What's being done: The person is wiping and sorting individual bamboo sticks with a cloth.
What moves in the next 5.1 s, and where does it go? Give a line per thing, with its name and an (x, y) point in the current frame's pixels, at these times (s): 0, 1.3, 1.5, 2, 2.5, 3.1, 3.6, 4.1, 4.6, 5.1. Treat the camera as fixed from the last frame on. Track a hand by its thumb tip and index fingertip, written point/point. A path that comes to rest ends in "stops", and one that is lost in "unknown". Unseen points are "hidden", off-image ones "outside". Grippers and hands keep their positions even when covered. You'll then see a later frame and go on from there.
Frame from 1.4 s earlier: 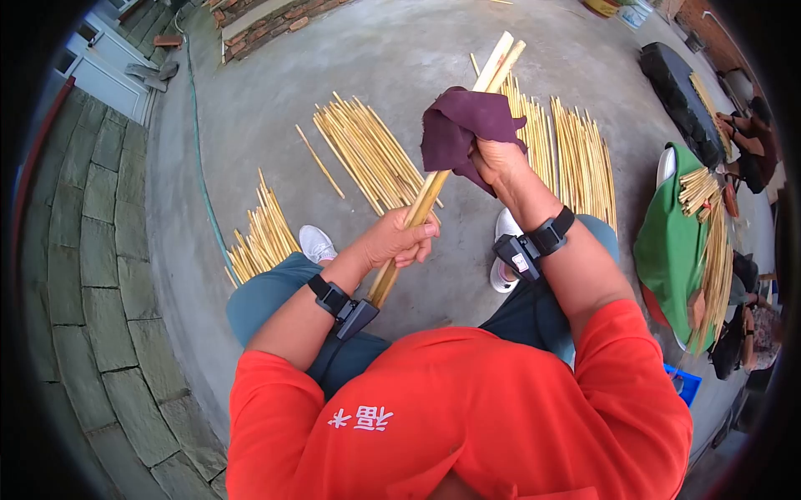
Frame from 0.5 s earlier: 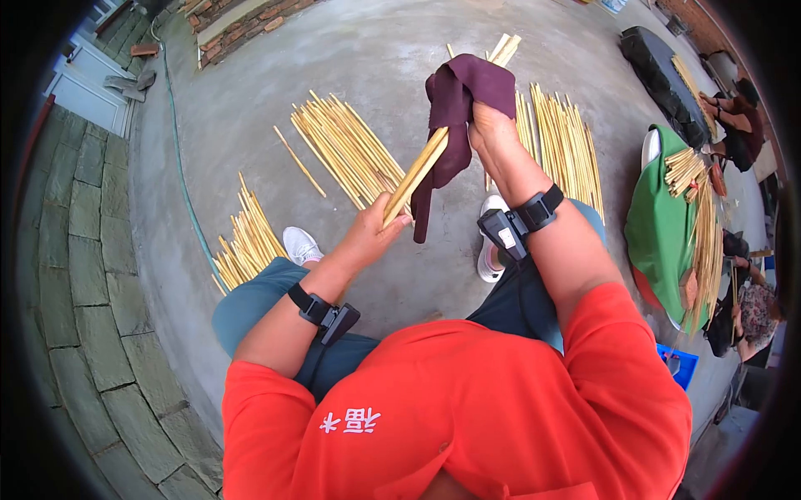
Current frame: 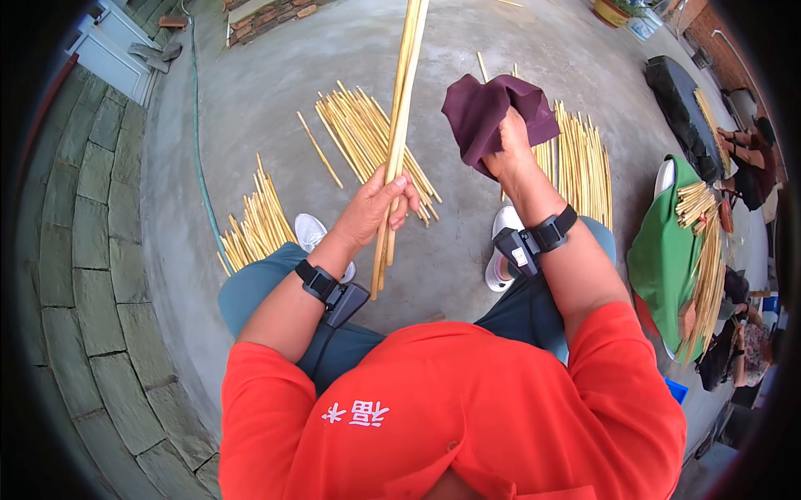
purple cloth: (491, 112) (486, 109) (482, 129) (465, 134) (495, 118) (508, 130) (501, 132) (492, 142) (501, 143) (506, 141)
bunch of bamboo sticks: (398, 144) (147, 233) (232, 275) hidden hidden hidden hidden hidden hidden hidden
bunch of bamboo sticks: hidden hidden hidden hidden hidden hidden (322, 148) (341, 159) (345, 161) (351, 170)
left hand: (404, 174)/(411, 177) (153, 223)/(157, 220) (250, 294)/(247, 296) (264, 300)/(250, 304) (211, 151)/(204, 144) (373, 197)/(364, 196) (343, 178)/(330, 179) (365, 188)/(358, 196) (378, 189)/(365, 194) (377, 195)/(377, 201)
right hand: (493, 85)/(474, 87) (504, 78)/(479, 78) (502, 88)/(479, 89) (490, 92)/(470, 92) (526, 76)/(510, 72) (540, 97)/(525, 93) (535, 103)/(515, 97) (527, 108)/(507, 104) (532, 113)/(514, 111) (536, 111)/(519, 109)

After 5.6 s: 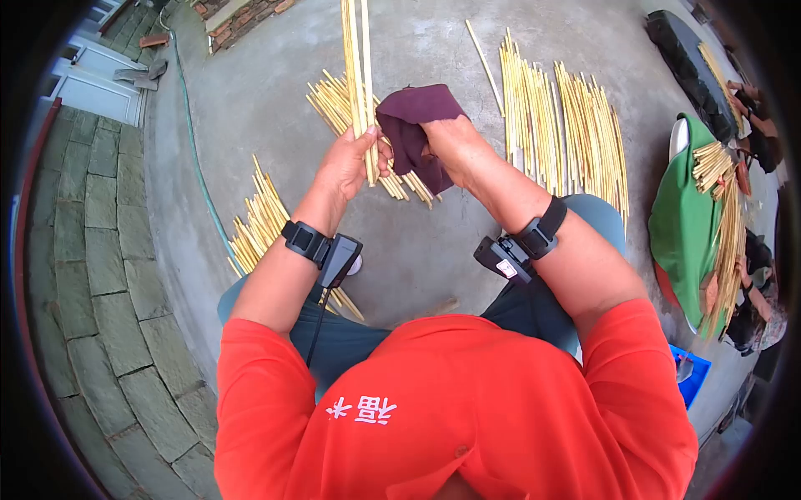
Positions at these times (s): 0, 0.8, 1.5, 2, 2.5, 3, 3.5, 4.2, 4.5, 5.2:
purple cloth: (416, 125) (393, 125) (424, 111) (454, 95) (475, 70) (403, 128) (389, 148) (497, 84) (444, 92) (425, 103)
bunch of bamboo sticks: (360, 87) (400, 99) (435, 99) (445, 114) (348, 145) (413, 143) (396, 127) (386, 145) (338, 142) (424, 158)
left hand: (375, 125)/(382, 129) (380, 188)/(390, 197) (393, 202)/(381, 173) (408, 201)/(395, 196) (356, 150)/(366, 149) (414, 184)/(421, 183) (401, 173)/(407, 175) (388, 196)/(378, 184) (343, 147)/(354, 145) (415, 209)/(417, 205)
right hand: (410, 98)/(399, 119) (371, 103)/(378, 95) (422, 65)/(426, 63) (472, 33)/(470, 36) (512, 19)/(472, 25) (403, 87)/(405, 84) (369, 130)/(372, 126) (569, 32)/(545, 29) (455, 46)/(437, 53) (476, 33)/(463, 39)

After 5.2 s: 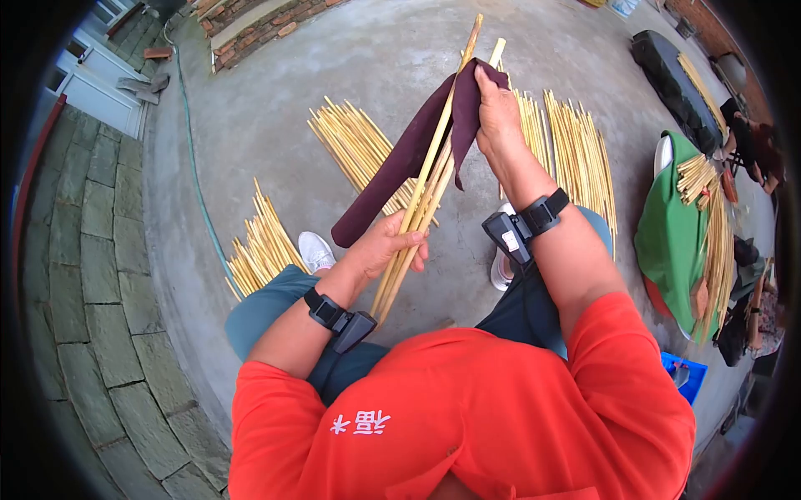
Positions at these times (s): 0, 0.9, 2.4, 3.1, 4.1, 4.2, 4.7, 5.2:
purple cloth: (432, 131) (390, 210) (391, 245) (426, 173) (449, 164) (451, 164) (454, 158) (498, 145)
bunch of bamboo sticks: (431, 181) (361, 166) (321, 191) (152, 254) (256, 319) hidden hidden hidden
left hand: (423, 228)/(423, 225) (362, 155)/(370, 149) (272, 169)/(287, 165) (111, 270)/(116, 256) (266, 317)/(258, 322) (257, 312)/(241, 319) (205, 236)/(191, 229) (350, 164)/(339, 156)
right hand: (479, 68)/(466, 73) (368, 179)/(363, 173) (370, 220)/(369, 226) (446, 97)/(433, 106) (467, 100)/(453, 107) (466, 100)/(452, 108) (475, 91)/(459, 98) (532, 92)/(517, 95)

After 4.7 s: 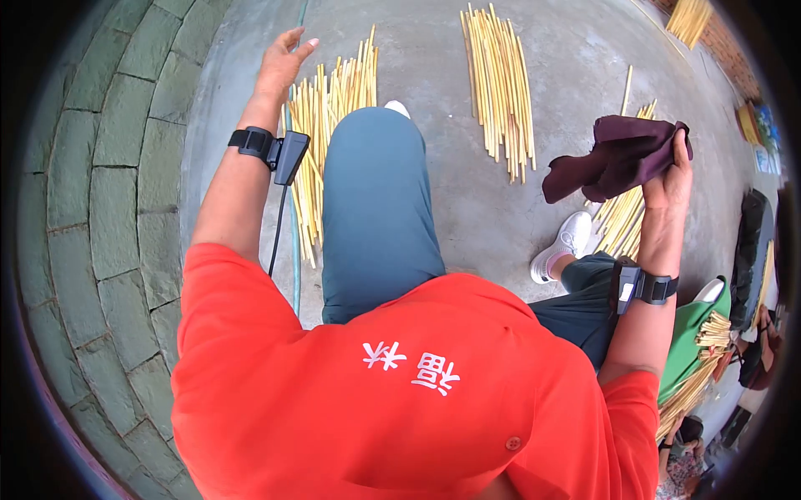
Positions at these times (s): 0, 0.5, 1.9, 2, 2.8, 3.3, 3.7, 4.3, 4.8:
purple cloth: (622, 155) (662, 180) (646, 190) (645, 193) (608, 144) (606, 104) (605, 121) (610, 121) (657, 132)
bunch of bamboo sticks: hidden hidden (472, 63) (469, 63) (607, 87) (623, 133) (640, 106) (616, 118) (612, 138)
left hand: (316, 38)/(300, 25) (513, 77)/(500, 61) (471, 111)/(465, 107) (466, 112)/(460, 109) (600, 111)/(602, 114) (571, 178)/(565, 180) (551, 149)/(550, 134) (575, 167)/(573, 164) (548, 170)/(548, 167)
right hand: (679, 128)/(664, 120) (710, 173)/(701, 162) (690, 183)/(685, 169) (691, 185)/(686, 172) (624, 108)/(598, 115) (666, 101)/(657, 97) (629, 95)/(623, 93) (634, 93)/(627, 100) (696, 116)/(683, 114)

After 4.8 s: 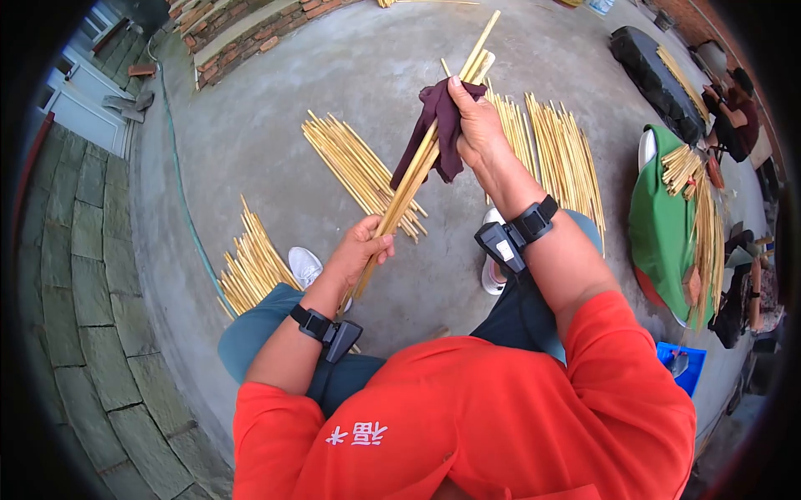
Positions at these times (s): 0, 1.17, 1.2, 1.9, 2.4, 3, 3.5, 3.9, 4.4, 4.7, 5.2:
purple cloth: (438, 127) (390, 176) (390, 179) (382, 204) (392, 244) (394, 251) (387, 239) (391, 205) (412, 209) (404, 218) (420, 173)
bunch of bamboo sticks: (422, 162) (400, 160) (400, 162) (383, 151) (330, 180) (274, 184) (217, 208) (99, 309) (262, 331) hidden hidden
left hand: (394, 235)/(394, 232) (398, 232)/(403, 231) (400, 229)/(404, 228) (401, 223)/(403, 224) (344, 178)/(356, 167) (295, 182)/(311, 176) (205, 192)/(219, 189) (95, 286)/(103, 279) (285, 342)/(288, 346) (278, 335)/(276, 342) (201, 282)/(183, 276)
right hand: (454, 75)/(446, 86) (384, 146)/(382, 148) (384, 147)/(382, 149) (367, 177)/(363, 175) (365, 229)/(369, 227) (363, 238)/(367, 237) (367, 201)/(369, 208) (377, 148)/(379, 156) (400, 154)/(402, 161) (391, 161)/(394, 167) (426, 116)/(425, 123)

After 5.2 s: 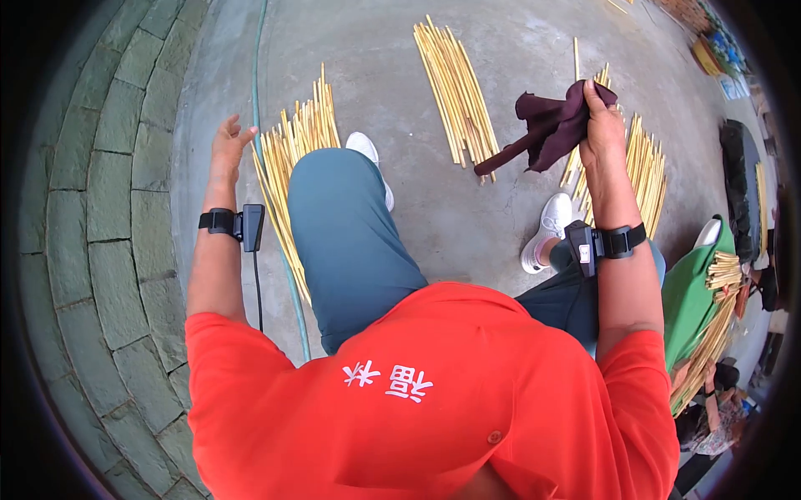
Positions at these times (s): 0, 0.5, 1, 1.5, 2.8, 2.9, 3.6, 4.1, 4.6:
purple cloth: (554, 122) (594, 132) (606, 132) (580, 129) (559, 125) (554, 128) (579, 87) (575, 99) (534, 104)
bunch of bamboo sticks: hidden hidden hidden (436, 98) (479, 28) (509, 26) (582, 109) (580, 103) (548, 88)
left hand: (255, 124)/(235, 113) (448, 58)/(432, 42) (465, 149)/(443, 130) (456, 147)/(440, 129) (487, 82)/(486, 85) (509, 80)/(508, 84) (522, 172)/(509, 187) (515, 160)/(494, 151) (517, 159)/(514, 158)
right hand: (589, 79)/(582, 83) (631, 94)/(621, 98) (633, 107)/(624, 106) (610, 104)/(602, 103) (579, 79)/(559, 93) (559, 77)/(539, 92) (635, 61)/(628, 63) (620, 65)/(617, 70) (540, 79)/(535, 77)

